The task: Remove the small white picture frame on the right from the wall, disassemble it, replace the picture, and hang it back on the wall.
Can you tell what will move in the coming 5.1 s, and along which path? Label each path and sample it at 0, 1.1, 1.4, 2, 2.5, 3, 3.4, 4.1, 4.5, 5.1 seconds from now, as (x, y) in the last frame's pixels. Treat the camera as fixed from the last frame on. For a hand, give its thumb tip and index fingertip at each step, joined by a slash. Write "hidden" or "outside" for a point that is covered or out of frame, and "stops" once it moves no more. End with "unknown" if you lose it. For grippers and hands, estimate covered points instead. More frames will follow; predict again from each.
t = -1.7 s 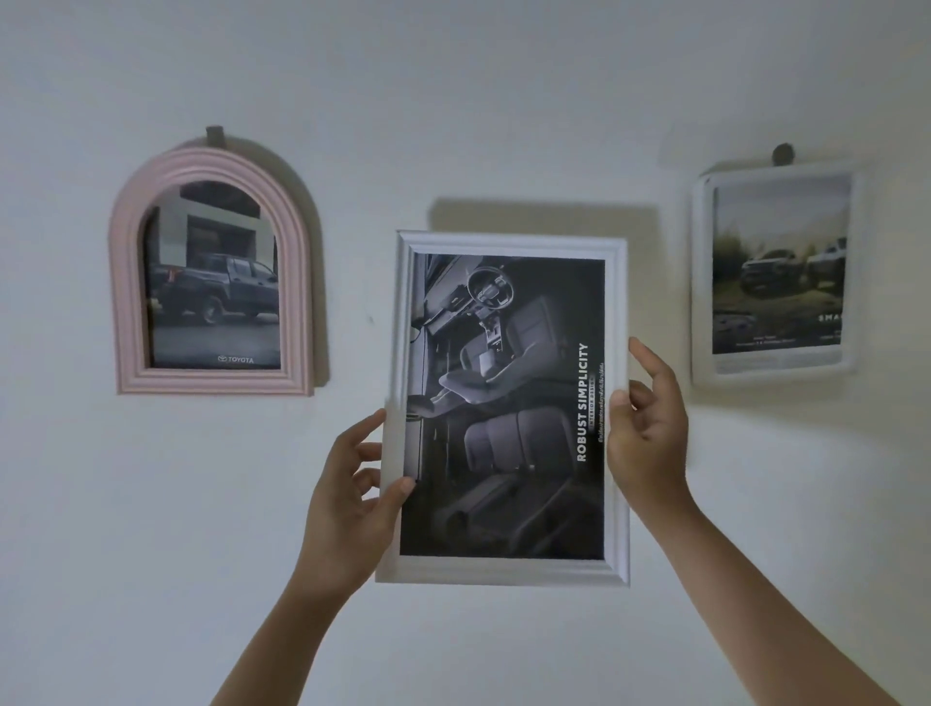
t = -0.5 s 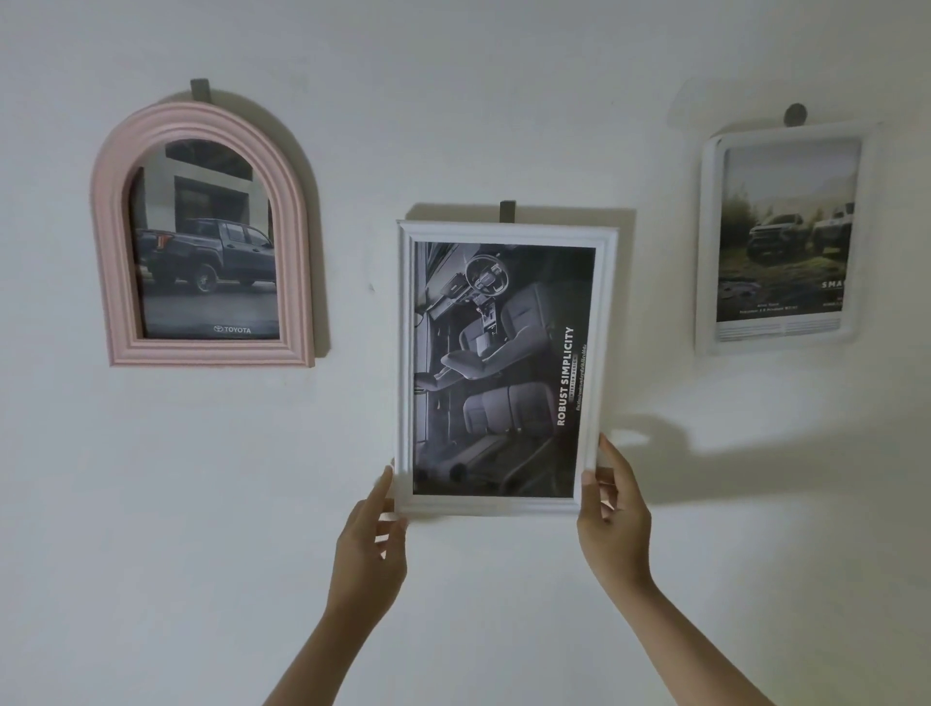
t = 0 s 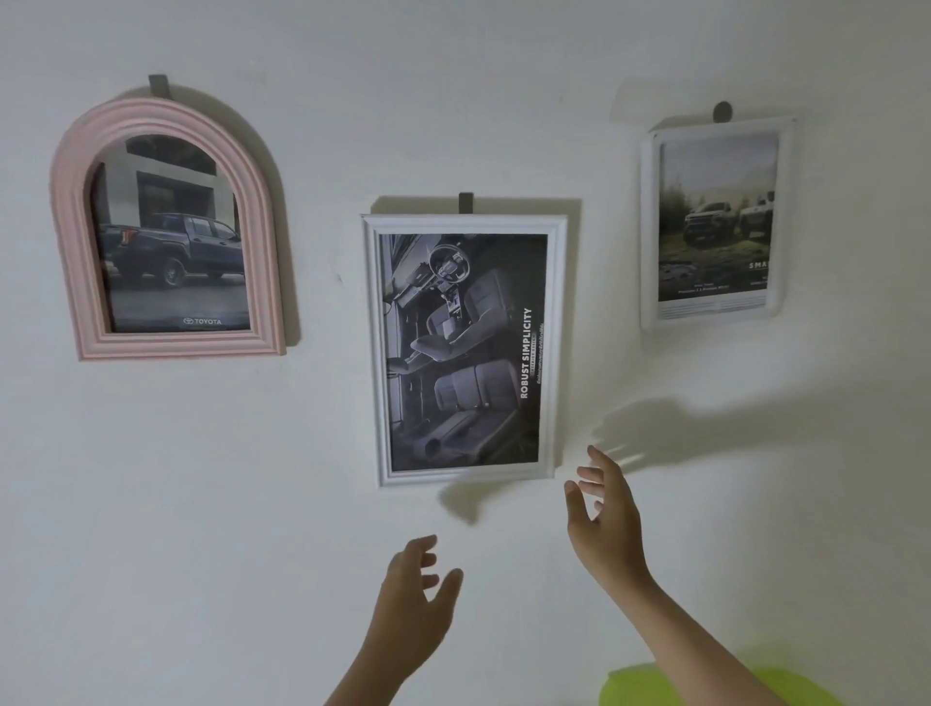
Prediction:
small white picture frame: (716, 224) (732, 225) (762, 209) (691, 426) (503, 659) outside outside outside outside outside
print of two trucks with spec table on the back: (716, 224) (733, 225) (763, 209) (692, 426) (503, 654) outside hidden hidden hidden hidden
left hand: (457, 572)/(438, 536) (683, 333)/(664, 280) (690, 310)/(677, 250) (588, 524)/(565, 435) outside/(412, 639) outside/(384, 680) outside/(407, 694) outside/(279, 693) outside outside
right hand: (568, 487)/(583, 452) (720, 325)/(771, 276) (737, 317)/(792, 268) (745, 445)/(772, 396) (578, 634)/(597, 577) outside outside outside outside outside

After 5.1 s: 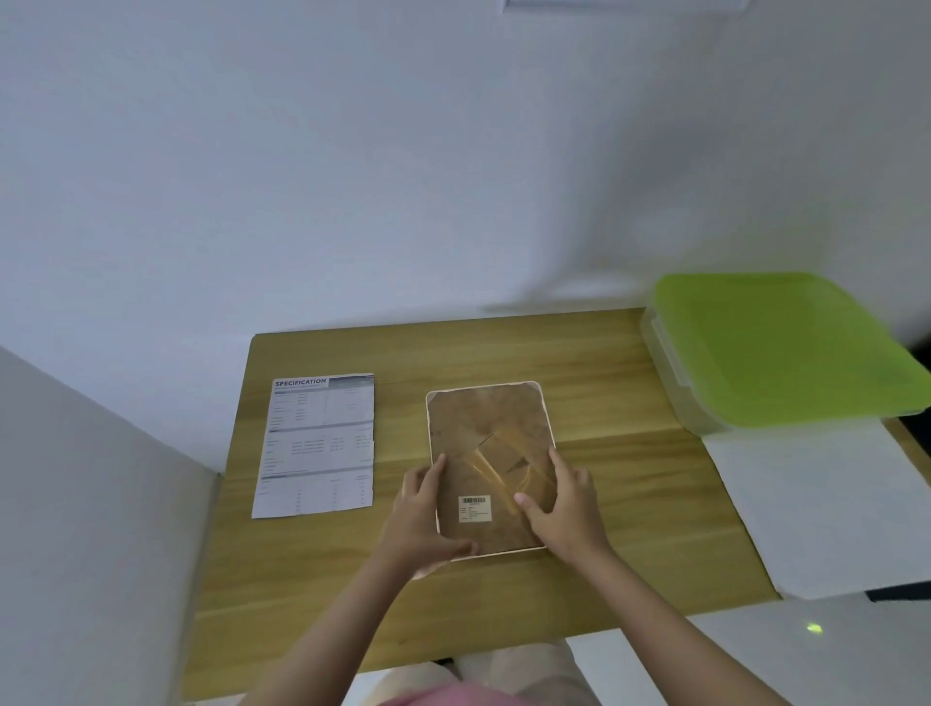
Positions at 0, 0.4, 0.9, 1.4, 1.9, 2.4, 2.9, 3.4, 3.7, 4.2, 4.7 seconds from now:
small white picture frame: (492, 469) (492, 472) (497, 471) (494, 472) (495, 473) (495, 471) (495, 470) (496, 473) (487, 471) (450, 442) (450, 442)
brown backing board: (492, 469) (492, 472) (497, 471) (495, 471) (495, 473) (496, 470) (495, 466) (494, 466) (484, 461) (450, 432) (549, 417)
left hand: (483, 550)/(443, 450) (481, 554)/(441, 455) (479, 565)/(439, 455) (477, 569)/(437, 457) (476, 565)/(435, 455) (478, 563)/(437, 450) (475, 567)/(439, 457) (475, 558)/(432, 461) (466, 553)/(419, 459) (435, 517)/(392, 426) (531, 494)/(497, 425)
right hand: (516, 492)/(555, 445) (514, 495)/(550, 447) (507, 429)/(530, 388) (503, 441)/(529, 392) (508, 442)/(530, 392) (509, 440)/(532, 389) (512, 436)/(536, 384) (531, 507)/(544, 454) (521, 520)/(533, 468) (487, 483)/(499, 436) (590, 469)/(603, 427)

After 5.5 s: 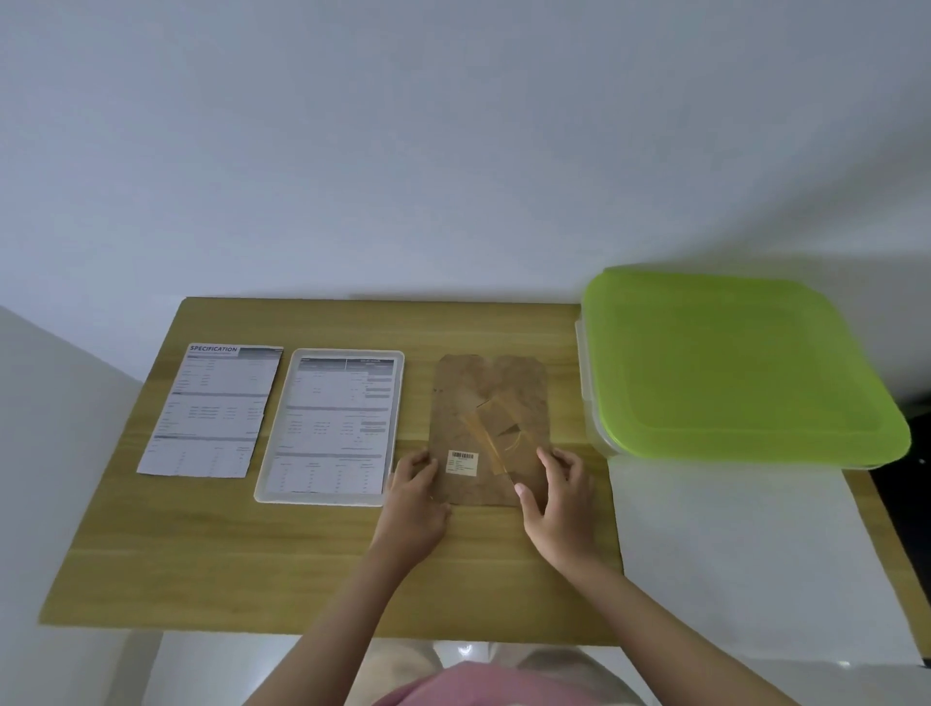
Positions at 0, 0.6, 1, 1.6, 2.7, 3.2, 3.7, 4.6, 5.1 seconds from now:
print of two trucks with spec table on the back: (335, 425) (335, 425) (335, 425) (331, 427) (319, 424) (305, 408) (348, 446) (684, 586) (698, 589)
left hand: (448, 503)/(435, 455) (322, 460)/(299, 419) (315, 481)/(287, 414) (316, 480)/(287, 414) (315, 478)/(284, 413) (306, 459)/(275, 407) (317, 479)/(309, 430) (620, 594)/(612, 556) (636, 605)/(623, 553)
right hand: (518, 490)/(537, 456) (411, 431)/(426, 397) (362, 401)/(393, 353) (363, 406)/(387, 367) (360, 420)/(387, 395) (367, 408)/(368, 374) (416, 438)/(421, 404) (722, 570)/(725, 539) (698, 568)/(705, 540)

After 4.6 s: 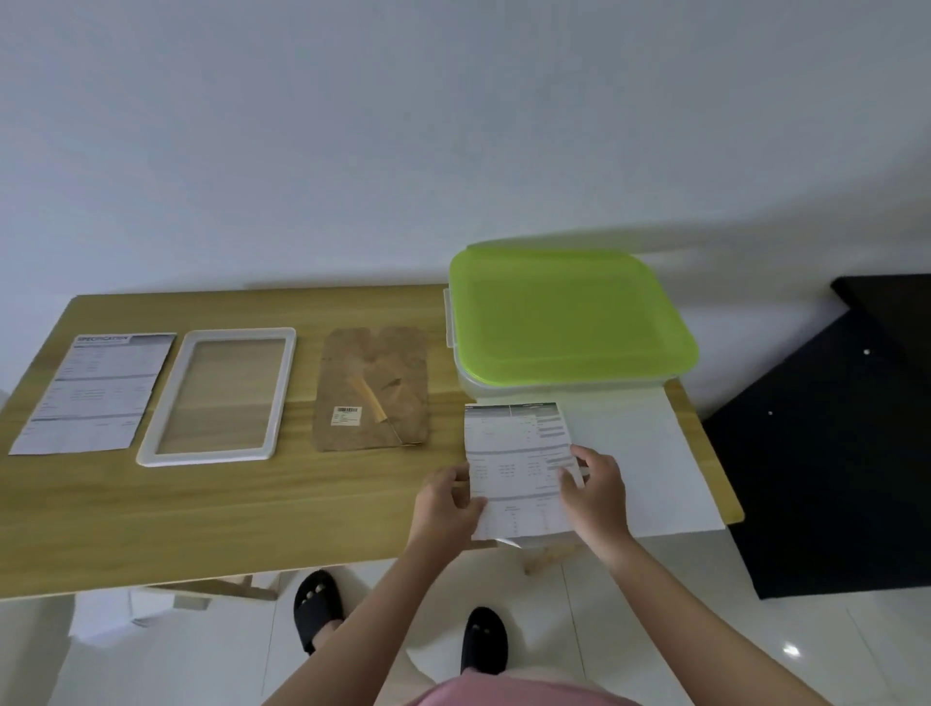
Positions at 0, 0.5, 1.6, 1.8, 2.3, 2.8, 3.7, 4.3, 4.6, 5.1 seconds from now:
truck and forest print with SPECIFICATION heading on the back: (96, 392) (96, 392) (96, 392) (96, 392) (104, 394) (112, 395) (231, 395) stops
left hand: (481, 499)/(475, 472) (491, 503)/(484, 467) (52, 452)/(34, 437) (38, 446)/(15, 435) (38, 440)/(28, 422) (53, 424)/(47, 412) (170, 422)/(172, 393) (173, 420)/(169, 394) (213, 409)/(210, 389) (335, 413)/(319, 395)
right hand: (565, 470)/(569, 448) (549, 475)/(557, 454) (129, 411)/(133, 394) (98, 403)/(130, 380) (111, 402)/(140, 382) (140, 400)/(129, 363) (259, 417)/(261, 399) (260, 413)/(267, 388) (296, 403)/(318, 380) (391, 408)/(425, 383)

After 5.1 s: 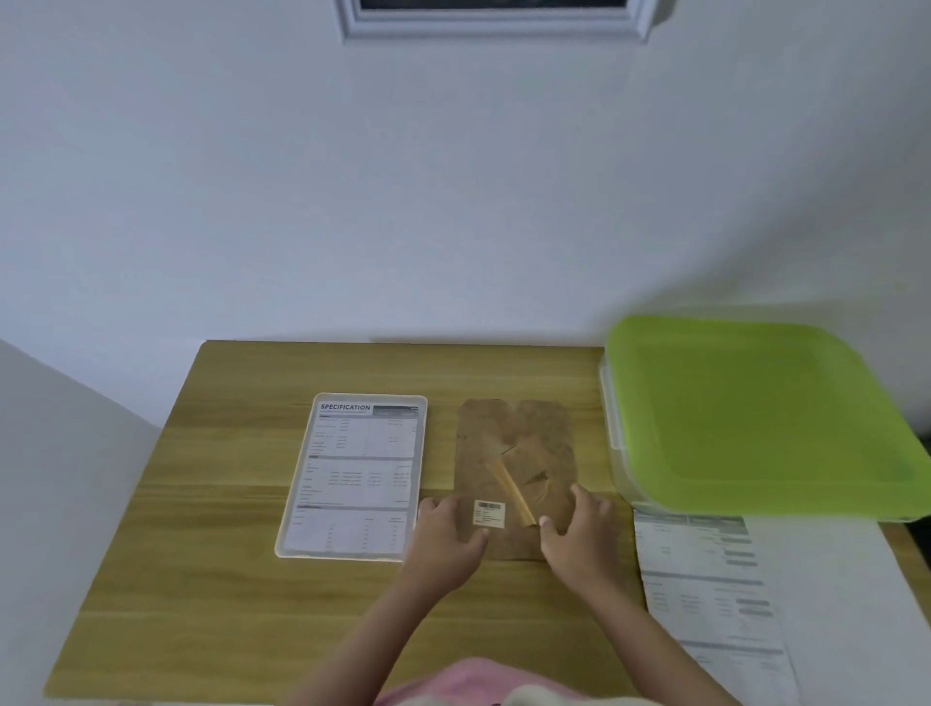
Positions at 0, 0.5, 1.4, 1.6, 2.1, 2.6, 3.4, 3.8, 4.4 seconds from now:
brown backing board: (516, 477) (512, 474) (362, 477) (361, 478) (361, 476) (364, 477) (365, 477) (366, 478) (360, 485)
left hand: (487, 524)/(461, 489) (473, 510)/(451, 470) (308, 516)/(298, 482) (303, 517)/(299, 484) (301, 521)/(298, 476) (291, 532)/(299, 472) (305, 538)/(305, 465) (304, 538)/(306, 466) (295, 535)/(297, 475)
right hand: (543, 515)/(576, 482) (542, 503)/(576, 467) (382, 500)/(425, 463) (385, 502)/(423, 466) (391, 513)/(418, 471) (400, 508)/(413, 472) (398, 522)/(418, 421) (400, 525)/(414, 405) (384, 520)/(411, 460)

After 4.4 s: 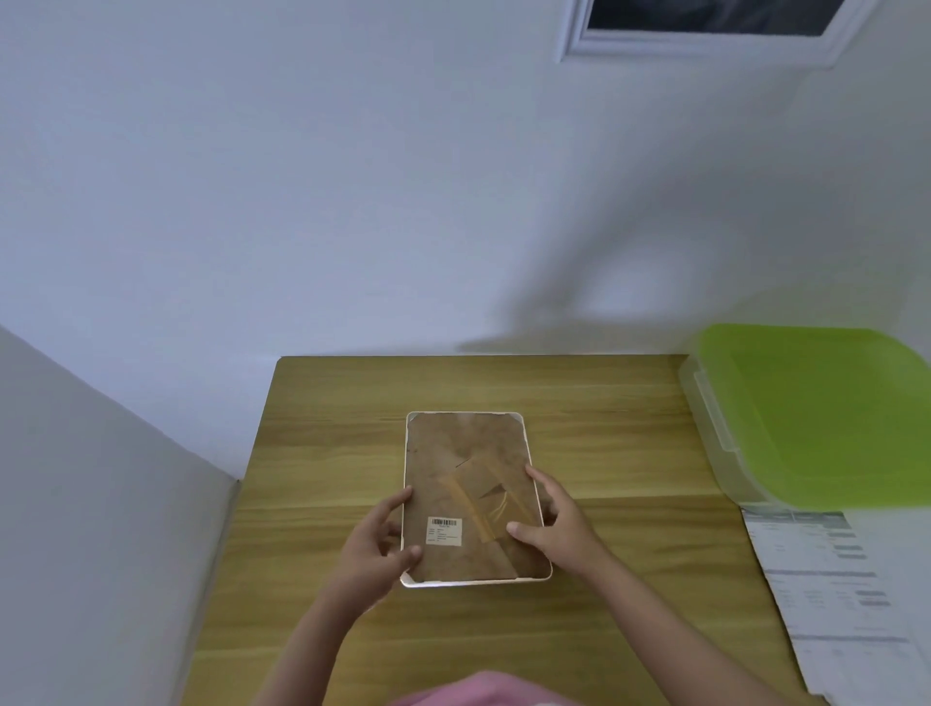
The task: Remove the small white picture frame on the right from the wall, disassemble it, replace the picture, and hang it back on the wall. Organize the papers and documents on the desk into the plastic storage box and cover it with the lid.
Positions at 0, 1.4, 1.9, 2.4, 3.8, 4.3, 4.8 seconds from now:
small white picture frame: (471, 498) (551, 444) (826, 309) outside outside outside hidden
truck and forest print with SPECIFICATION heading on the back: hidden (553, 446) (845, 309) outside outside outside hidden
left hand: (424, 552)/(416, 490) (475, 522)/(458, 448) (744, 425)/(704, 318) outside outside (924, 168)/(909, 100) (786, 439)/(735, 401)
right hand: (508, 531)/(522, 469) (625, 440)/(632, 398) (919, 337)/outside outside outside outside outside

